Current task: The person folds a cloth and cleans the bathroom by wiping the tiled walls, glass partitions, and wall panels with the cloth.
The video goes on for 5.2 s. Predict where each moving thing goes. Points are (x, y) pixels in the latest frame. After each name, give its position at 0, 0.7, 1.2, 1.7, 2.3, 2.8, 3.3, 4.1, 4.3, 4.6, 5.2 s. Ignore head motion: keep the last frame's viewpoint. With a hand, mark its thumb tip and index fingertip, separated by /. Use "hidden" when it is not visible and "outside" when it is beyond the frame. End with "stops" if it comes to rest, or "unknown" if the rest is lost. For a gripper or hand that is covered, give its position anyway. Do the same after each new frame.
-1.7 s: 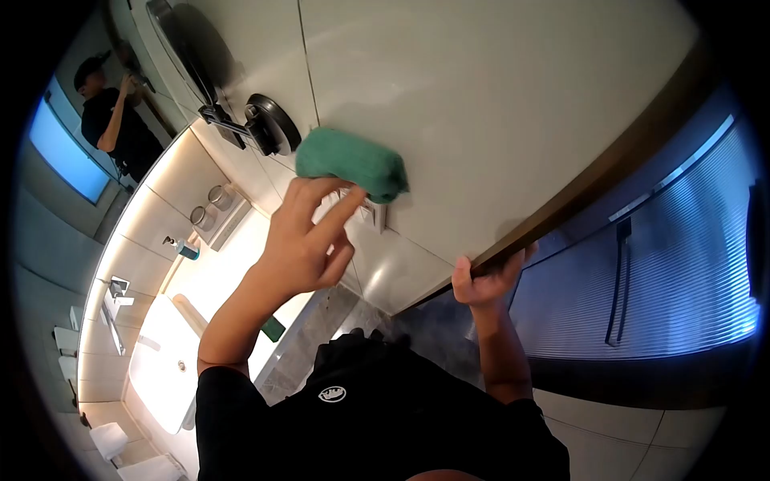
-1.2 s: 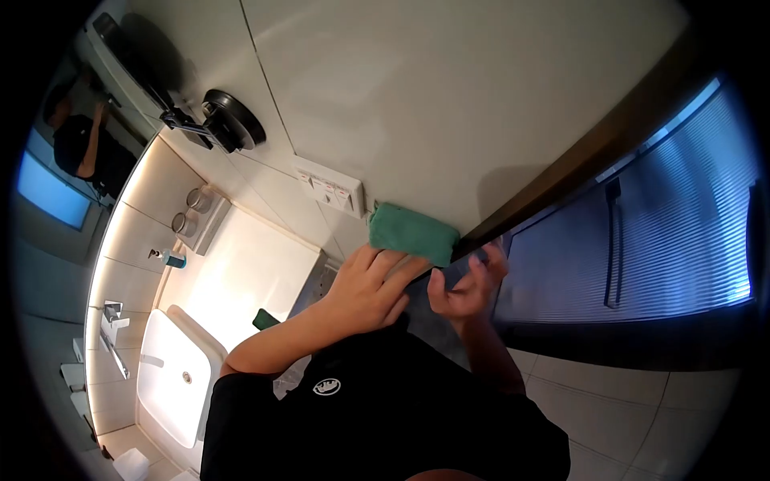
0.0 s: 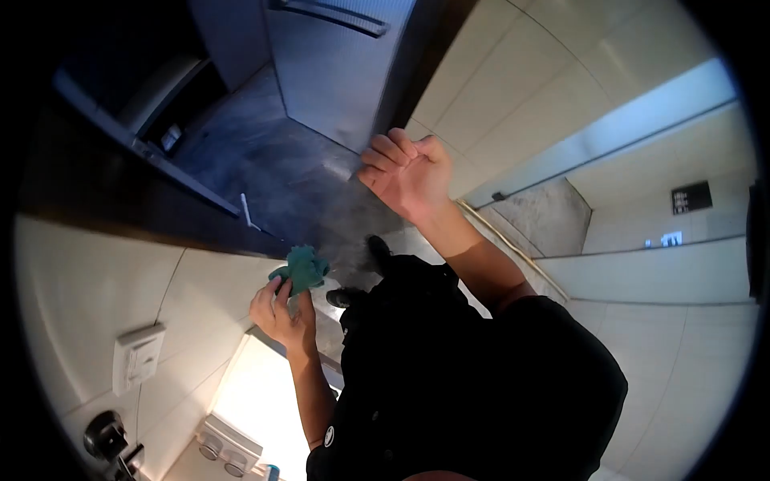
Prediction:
green cleaning cloth: (301, 271) (449, 220) (539, 210) (552, 231) (564, 263) (588, 307) (657, 290) (692, 254) (694, 260) (696, 274) (696, 299)
left hand: (297, 288)/(287, 281) (445, 226)/(438, 228) (532, 208)/(529, 197) (554, 222)/(554, 218) (519, 228)/(513, 230) (533, 240)/(529, 241) (625, 244)/(623, 243) (676, 247)/(681, 242) (675, 248)/(680, 240) (680, 245)/(678, 239) (694, 236)/(690, 230)
right hand: (421, 143)/(417, 159) (592, 170)/(580, 148) (549, 219)/(543, 203) (558, 232)/(551, 227) (570, 269)/(566, 261) (592, 313)/(588, 306) (660, 295)/(658, 294) (685, 253)/(694, 254) (688, 259)/(696, 260) (691, 274)/(698, 275) (693, 298)/(698, 301)

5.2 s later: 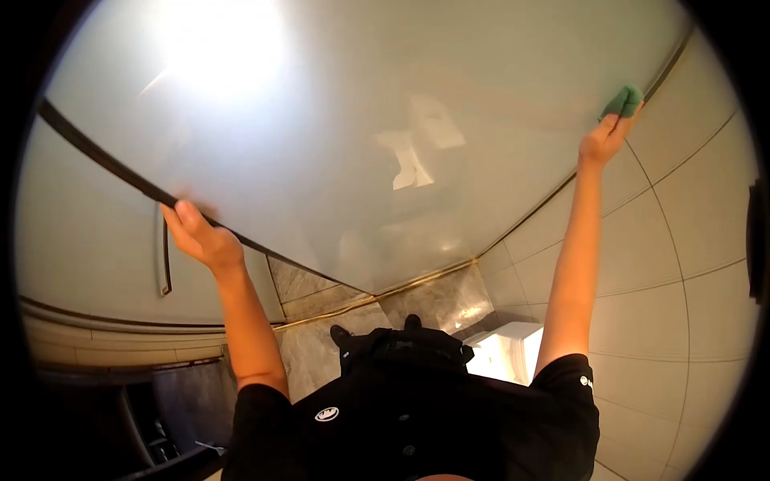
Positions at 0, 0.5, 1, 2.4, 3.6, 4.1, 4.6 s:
green cleaning cloth: (622, 103) (589, 63) (92, 105) hidden hidden (289, 221) (295, 260)
left hand: (175, 202)/(189, 187) (146, 190)/(172, 185) (164, 190)/(172, 179) (143, 197)/(168, 192) (91, 132)/(132, 132) (216, 247)/(237, 225) (250, 261)/(263, 252)
right hand: (613, 112)/(633, 98) (555, 79)/(603, 70) (125, 164)/(86, 116) unknown

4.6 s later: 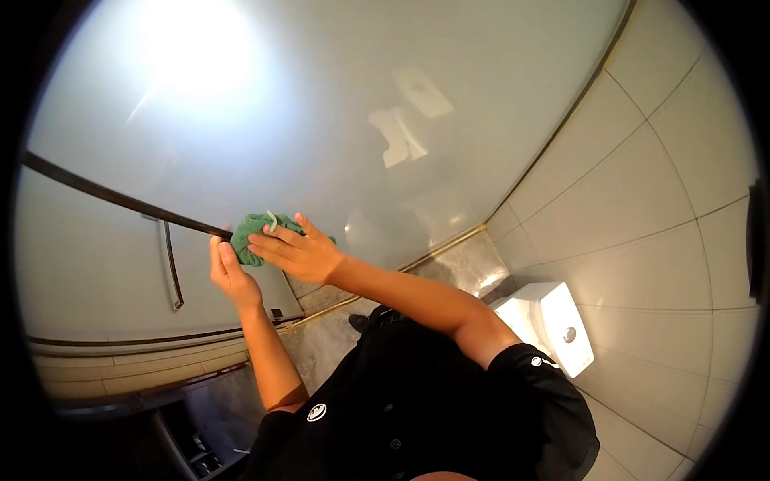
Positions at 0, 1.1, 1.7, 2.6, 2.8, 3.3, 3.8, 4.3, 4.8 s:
green cleaning cloth: (265, 237) (505, 105) (344, 191) (301, 240) (363, 196) (557, 124) (446, 212) (321, 305) (266, 305)
left hand: (220, 243)/(233, 234) (222, 229)/(233, 230) (220, 231)/(232, 228) (218, 231)/(232, 232) (214, 232)/(228, 235) (225, 238)/(232, 238) (226, 239)/(222, 219) (199, 341)/(196, 331) (151, 367)/(148, 362)
right hand: (277, 251)/(253, 241) (466, 123)/(498, 105) (340, 209)/(360, 190) (307, 253)/(307, 242) (356, 204)/(373, 189) (561, 109)/(563, 112) (455, 195)/(443, 203) (308, 302)/(308, 306) (248, 302)/(251, 299)

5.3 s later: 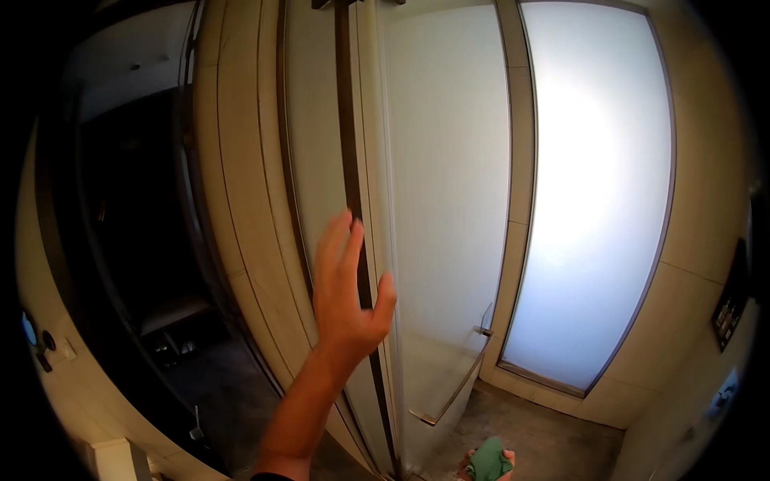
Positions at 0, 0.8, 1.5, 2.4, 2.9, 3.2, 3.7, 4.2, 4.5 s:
green cleaning cloth: (488, 459) (527, 314) outside (416, 16) (407, 45) (407, 62) (409, 111) (394, 174) (398, 210)
left hand: (381, 276)/(363, 229) (385, 59)/(379, 10) (402, 61)/(378, 15) (398, 135)/(364, 105) (402, 181)/(346, 125) (404, 206)/(338, 147) unknown
right hand: (505, 450)/(486, 443) (539, 300)/(525, 286) outside (373, 13)/(407, 16) (355, 29)/(406, 39) (371, 54)/(410, 62) (366, 97)/(426, 105) (362, 162)/(414, 172) (377, 199)/(417, 221)

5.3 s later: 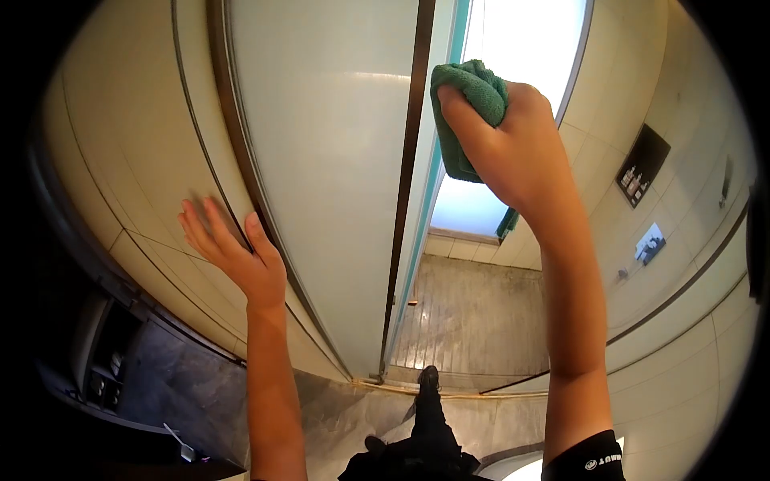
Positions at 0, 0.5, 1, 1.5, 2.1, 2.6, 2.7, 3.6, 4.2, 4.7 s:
green cleaning cloth: (467, 118) (444, 199) (425, 270) (410, 315) (402, 333) (406, 333) (406, 333) (408, 338) (408, 342) (435, 356)
left hand: (253, 214)/(206, 195) (254, 213)/(211, 194) (259, 211)/(219, 189) (267, 211)/(224, 193) (316, 308)/(293, 291) (374, 399)/(362, 388) (386, 395)/(378, 387) (419, 354)/(395, 343) (420, 355)/(394, 348) (388, 418)/(385, 416)
right hand: (454, 102)/(472, 135) (425, 199)/(439, 206) (411, 274)/(426, 276) (399, 321)/(414, 316) (395, 339)/(410, 333) (397, 336)/(411, 332) (398, 336)/(412, 333) (394, 343)/(413, 341) (398, 350)/(417, 348) (422, 360)/(436, 353)

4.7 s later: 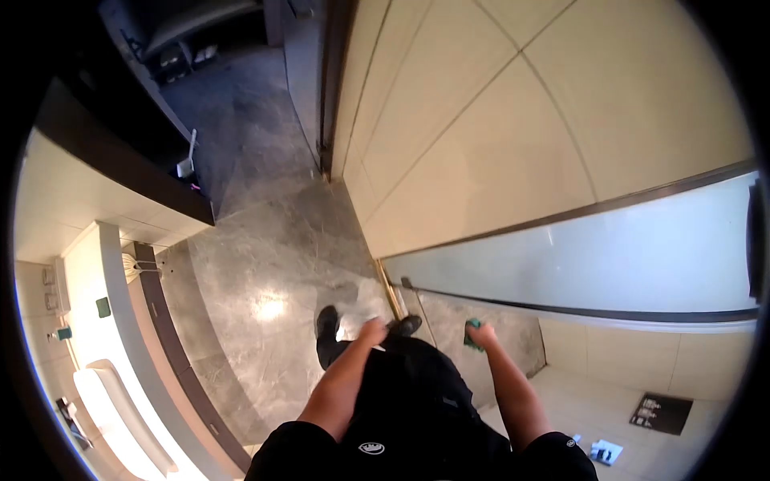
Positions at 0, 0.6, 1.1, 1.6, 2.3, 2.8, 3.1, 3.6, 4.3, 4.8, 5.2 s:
green cleaning cloth: (473, 333) (456, 355) (444, 382) (401, 403) (371, 410) (345, 390) (362, 369) (419, 299) (474, 273) (559, 260) (616, 221)
left hand: (385, 328)/(384, 323) (263, 349)/(261, 348) (294, 296)/(296, 312) (279, 329)/(275, 329) (249, 304)/(247, 307) (230, 284)/(227, 290) (225, 280)/(221, 286) (261, 227)/(257, 231) (379, 205)/(382, 201) (383, 97)/(391, 84) (441, 26)/outside
right hand: (465, 326)/(474, 331) (445, 349)/(457, 350) (432, 374)/(440, 373) (405, 399)/(400, 396) (379, 414)/(375, 402) (357, 395)/(353, 382) (374, 376)/(370, 357) (431, 312)/(432, 300) (487, 284)/(491, 281) (561, 273)/(575, 282) (625, 212)/(633, 245)

